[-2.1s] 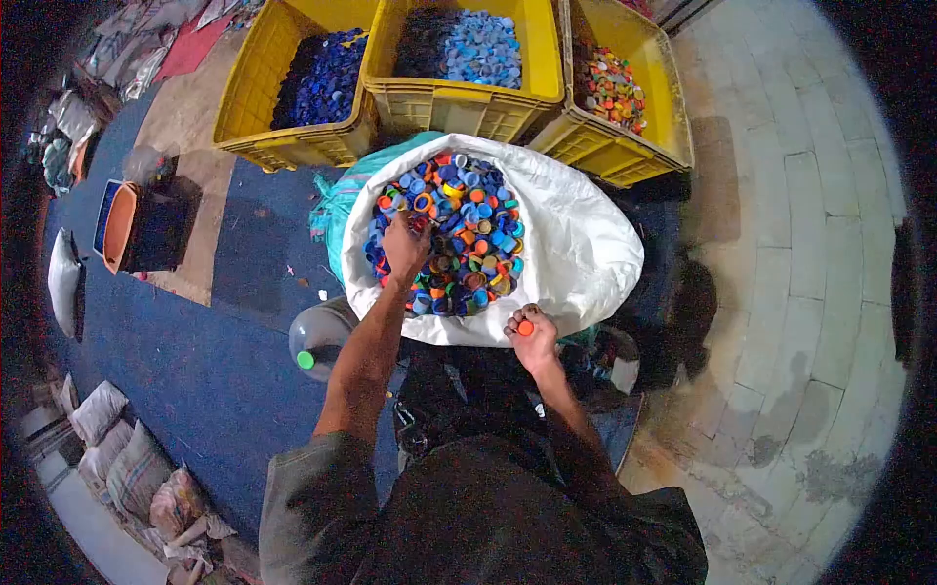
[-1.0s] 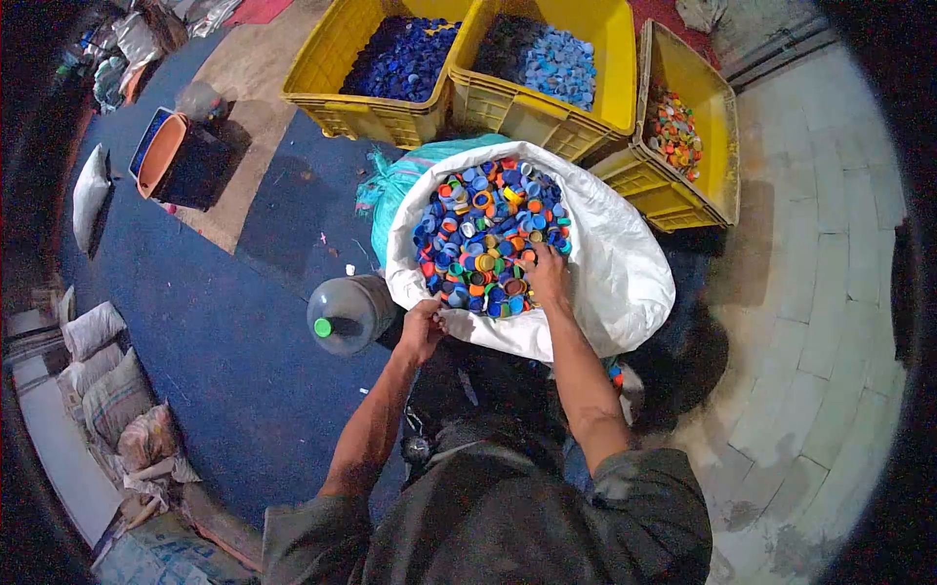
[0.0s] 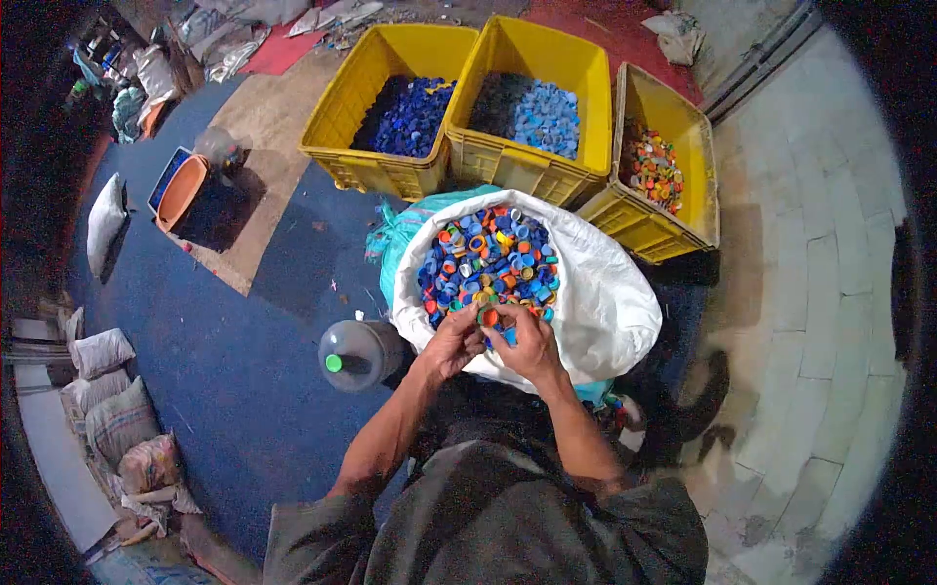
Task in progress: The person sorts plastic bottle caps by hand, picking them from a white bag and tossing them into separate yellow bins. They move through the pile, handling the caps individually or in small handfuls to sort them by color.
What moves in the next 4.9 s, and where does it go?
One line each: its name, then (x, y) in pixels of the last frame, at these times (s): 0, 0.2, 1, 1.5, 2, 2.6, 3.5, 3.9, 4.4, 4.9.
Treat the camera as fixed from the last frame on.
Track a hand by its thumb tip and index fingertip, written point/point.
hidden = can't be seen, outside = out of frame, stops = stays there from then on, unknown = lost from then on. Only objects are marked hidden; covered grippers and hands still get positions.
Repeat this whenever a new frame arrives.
green bottle cap: (490, 317) (491, 320) (494, 341) (488, 343) (479, 347) (486, 338) (493, 330) (492, 335) (493, 346) hidden
orange bottle cap: (492, 317) (493, 321) (497, 342) (492, 345) (482, 347) (489, 340) (497, 333) (498, 338) (519, 340) (540, 342)
left hand: (474, 303)/(486, 310) (473, 298)/(495, 311) (474, 309)/(506, 317) (469, 312)/(498, 324) (465, 315)/(487, 330) (472, 308)/(491, 325) (474, 318)/(497, 316) (476, 321)/(498, 321) (479, 332)/(498, 333) (480, 316)/(499, 322)
right hand: (491, 331)/(503, 311) (493, 336)/(508, 316) (492, 356)/(506, 332) (489, 361)/(507, 350) (480, 356)/(488, 338) (491, 352)/(499, 317) (493, 348)/(508, 325) (495, 353)/(506, 339) (492, 366)/(505, 354) (550, 338)/(548, 338)

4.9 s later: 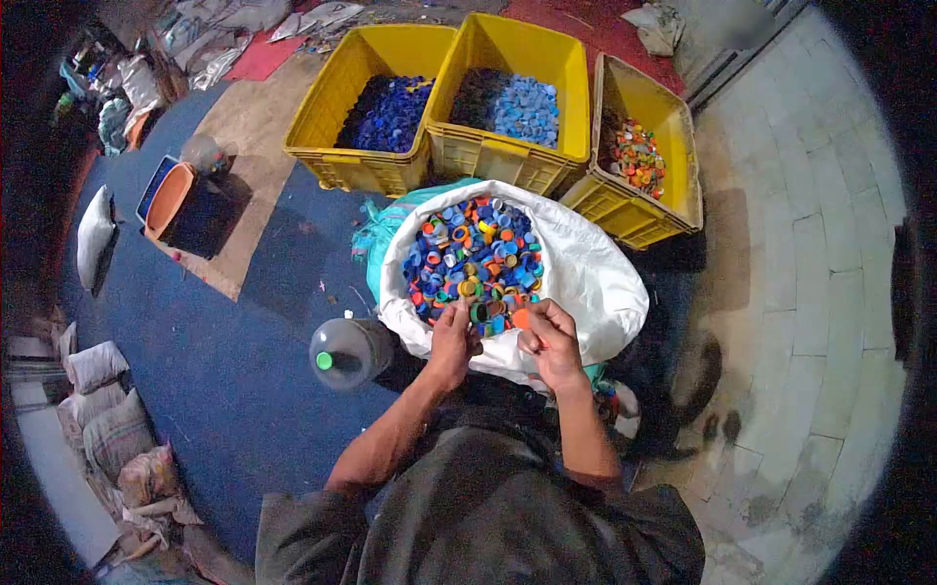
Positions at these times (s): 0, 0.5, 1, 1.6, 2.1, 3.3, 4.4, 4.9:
orange bottle caps: hidden (553, 342) (513, 334) (513, 337) hidden (490, 307) (492, 308) hidden
orange bottle cap: (523, 319) (549, 325) (517, 322) (516, 326) hidden hidden hidden hidden
pale blue bottle cap: hidden hidden hidden hidden (446, 266) (459, 287) stops
left hand: (463, 298)/(482, 304) (489, 301)/(484, 309) (434, 269)/(421, 269) (439, 254)/(423, 246) (442, 251)/(445, 263) (448, 296)/(463, 274) (455, 300)/(466, 281) (449, 290)/(463, 269)
right hand: (532, 314)/(530, 314) (557, 318)/(553, 317) (525, 311)/(517, 316) (523, 313)/(518, 321) (495, 289)/(495, 291) (458, 296)/(464, 295) (460, 312)/(470, 304) (464, 301)/(475, 289)

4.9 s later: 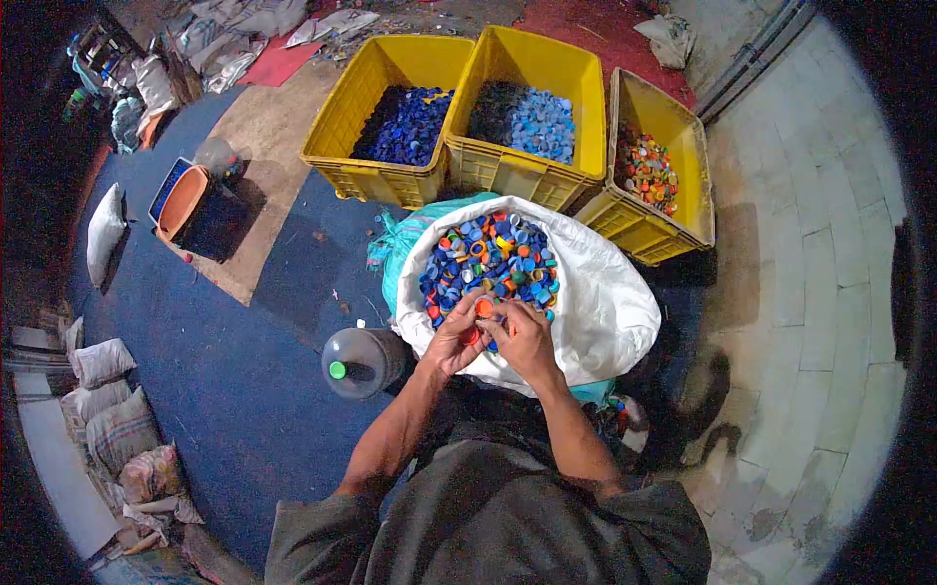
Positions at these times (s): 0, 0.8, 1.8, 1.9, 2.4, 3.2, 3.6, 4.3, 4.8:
handful of red-orange caps: (471, 336) (482, 320) (535, 323) (544, 320) hidden hidden hidden hidden hidden
left hand: (470, 308)/(484, 287) (475, 296)/(499, 303) (536, 307)/(549, 305) (543, 302)/(555, 303) (648, 146)/(671, 164) (435, 333)/(448, 339) (458, 325)/(456, 327) (451, 307)/(435, 293) (444, 302)/(437, 298)
right hand: (486, 319)/(497, 308) (499, 317)/(499, 291) (596, 336)/(587, 320) (603, 339)/(595, 324) (732, 240)/(731, 241) (830, 497)/(838, 492) (817, 489)/(821, 486) (558, 364)/(562, 353) (513, 309)/(518, 294)

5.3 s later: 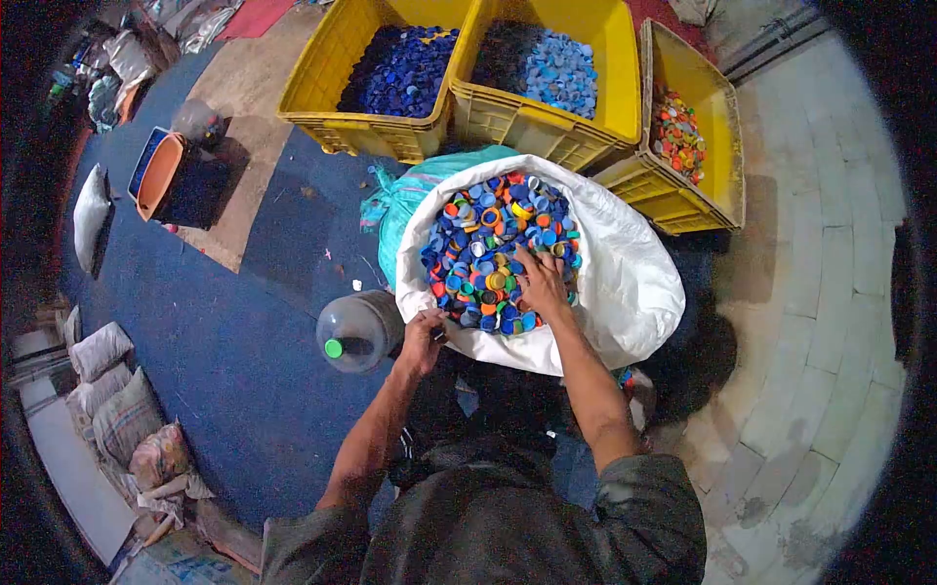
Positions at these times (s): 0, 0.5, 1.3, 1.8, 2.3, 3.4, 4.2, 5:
handful of dark blue caps: (436, 332) hidden hidden (423, 315) (394, 295) hidden hidden hidden
left hand: (442, 318)/(440, 311) (472, 298)/(456, 281) (479, 291)/(466, 276) (416, 297)/(426, 300) (386, 289)/(401, 276) (320, 87)/(339, 96) (456, 293)/(437, 280) (465, 277)/(449, 263)
right hand: (522, 276)/(520, 246) (538, 291)/(554, 271) (551, 304)/(547, 299) (476, 239)/(498, 232) (480, 222)/(488, 226) (435, 95)/(425, 94) (509, 332)/(515, 322) (513, 335)/(520, 326)

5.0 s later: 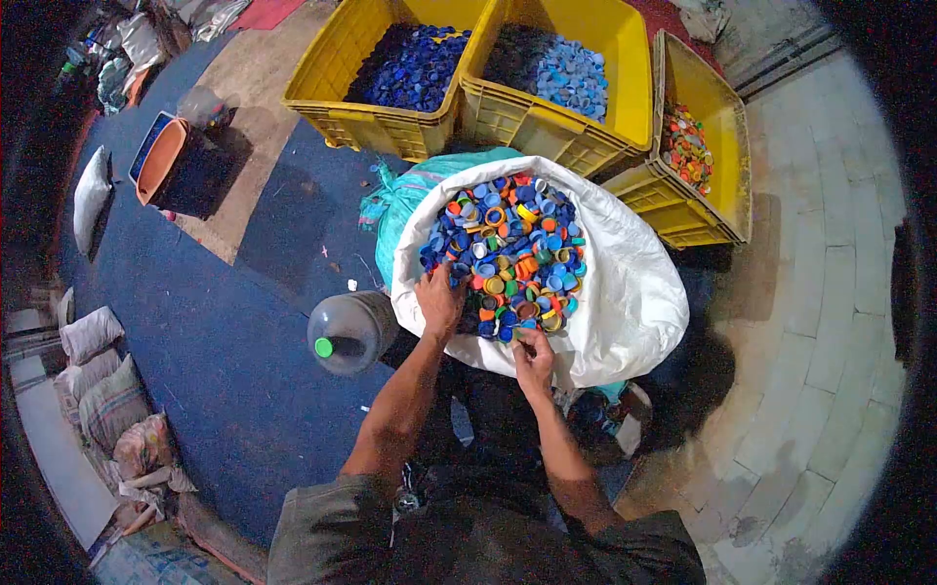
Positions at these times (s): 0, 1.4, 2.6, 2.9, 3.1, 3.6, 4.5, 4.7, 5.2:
handful of gray-blue caps: hidden hidden (463, 323) (425, 354) (410, 355) (398, 351) (455, 334) (484, 320) (578, 173)
handful of light blue caps: hidden hidden hidden hidden hidden hidden (544, 322) (548, 331) (623, 188)
left hand: (465, 279)/(449, 263) (421, 334)/(424, 330) (468, 328)/(452, 307) (424, 330)/(436, 325) (402, 337)/(421, 333) (385, 333)/(406, 327) (449, 304)/(466, 304) (479, 289)/(501, 301) (574, 134)/(594, 143)
right hand: (513, 342)/(521, 333) (465, 266)/(462, 249) (506, 334)/(511, 326) (481, 329)/(481, 317) (474, 327)/(458, 317) (472, 327)/(458, 317) (557, 315)/(542, 290) (568, 324)/(555, 305) (647, 202)/(637, 189)

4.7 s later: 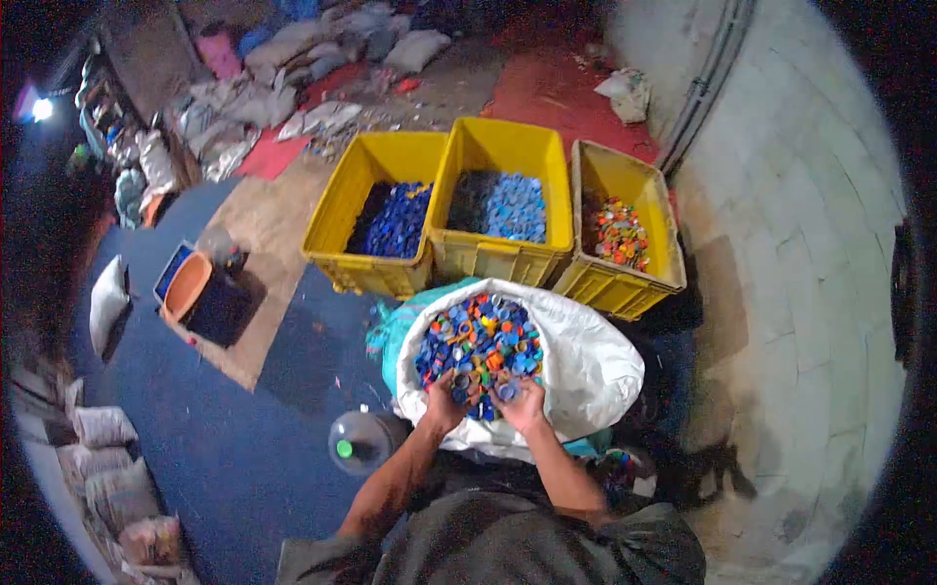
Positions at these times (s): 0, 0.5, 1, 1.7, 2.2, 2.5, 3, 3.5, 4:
handful of gray-blue caps: (460, 389) (497, 280) hidden hidden hidden hidden hidden hidden hidden
handful of light blue caps: (507, 390) (532, 282) hidden hidden hidden hidden hidden hidden hidden
gold bottle caps: hidden hidden hidden hidden (471, 376) (477, 376) (514, 397) (525, 419) (523, 416)
left hand: (453, 369)/(469, 374) (490, 257)/(503, 259) (433, 310)/(438, 316) (429, 430)/(432, 434) (434, 428)/(436, 430) (440, 415)/(440, 415) (468, 392)/(455, 380) (471, 386)/(462, 372) (479, 386)/(475, 372)
right hand: (519, 382)/(509, 372) (551, 285)/(540, 279) (561, 347)/(554, 344) (487, 388)/(490, 372) (475, 381)/(477, 363) (477, 382)/(482, 363) (522, 391)/(518, 384) (528, 410)/(527, 408) (524, 407)/(524, 404)

